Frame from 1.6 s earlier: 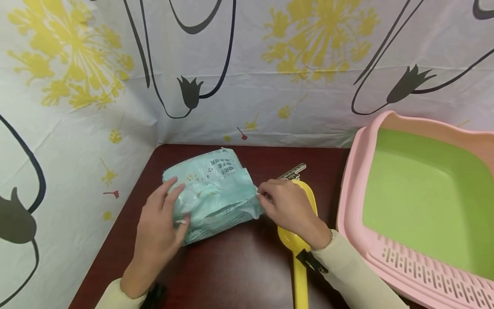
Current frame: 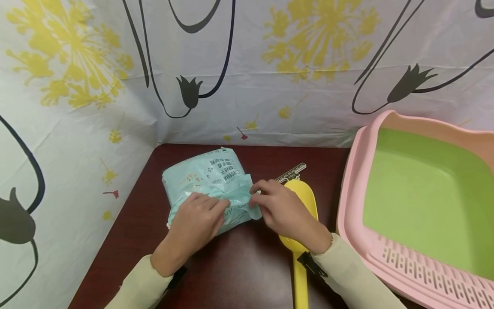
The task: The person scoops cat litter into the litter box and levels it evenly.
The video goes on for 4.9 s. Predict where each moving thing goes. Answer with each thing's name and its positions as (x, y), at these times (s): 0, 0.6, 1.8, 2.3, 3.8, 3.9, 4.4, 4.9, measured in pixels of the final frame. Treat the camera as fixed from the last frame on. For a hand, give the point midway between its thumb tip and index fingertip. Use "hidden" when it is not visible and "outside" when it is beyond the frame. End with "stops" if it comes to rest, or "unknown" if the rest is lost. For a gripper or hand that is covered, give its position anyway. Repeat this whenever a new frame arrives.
yellow plastic scoop: (299, 235) (299, 235) (299, 235) (299, 235) (298, 233) (297, 230) (306, 219) (307, 199)
left hand: (230, 209) (230, 212) (225, 204) (225, 204) (233, 193) (233, 192) (237, 193) (238, 194)
right hand: (261, 204) (253, 215) (270, 222) (273, 223) (300, 271) (303, 267) (318, 247) (337, 236)

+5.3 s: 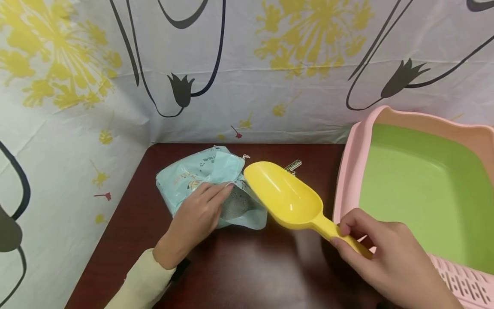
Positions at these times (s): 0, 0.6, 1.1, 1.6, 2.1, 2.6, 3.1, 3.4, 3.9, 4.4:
yellow plastic scoop: (298, 206) (282, 236) (275, 237) (275, 230) (275, 233) (273, 232) (269, 229) (265, 229) (260, 227) (256, 224)
left hand: (232, 193) (231, 196) (231, 199) (233, 203) (235, 207) (236, 209) stops
right hand: (341, 243) (326, 263) (312, 261) (305, 253) (308, 256) (311, 252) (304, 244) (299, 244) (290, 243) (280, 239)

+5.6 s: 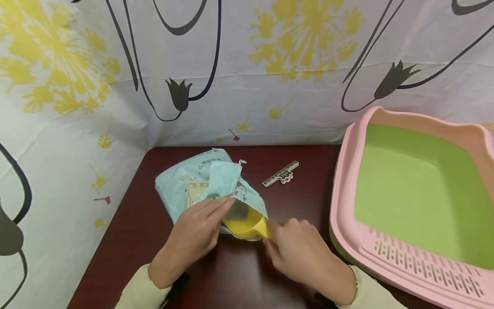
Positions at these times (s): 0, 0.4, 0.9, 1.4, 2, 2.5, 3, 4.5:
yellow plastic scoop: (252, 225) (255, 225) (257, 227) (261, 232) (269, 239) (272, 243) (274, 243) (286, 260)
right hand: (274, 242) (282, 244) (285, 246) (291, 256) (299, 268) (298, 264) (300, 268) (324, 288)

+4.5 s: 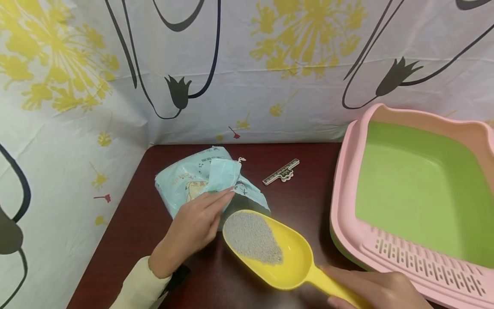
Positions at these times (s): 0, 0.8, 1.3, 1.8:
yellow plastic scoop: (286, 259) (321, 240) (343, 215) (364, 196)
right hand: (324, 287) (366, 273) (387, 248) (405, 220)

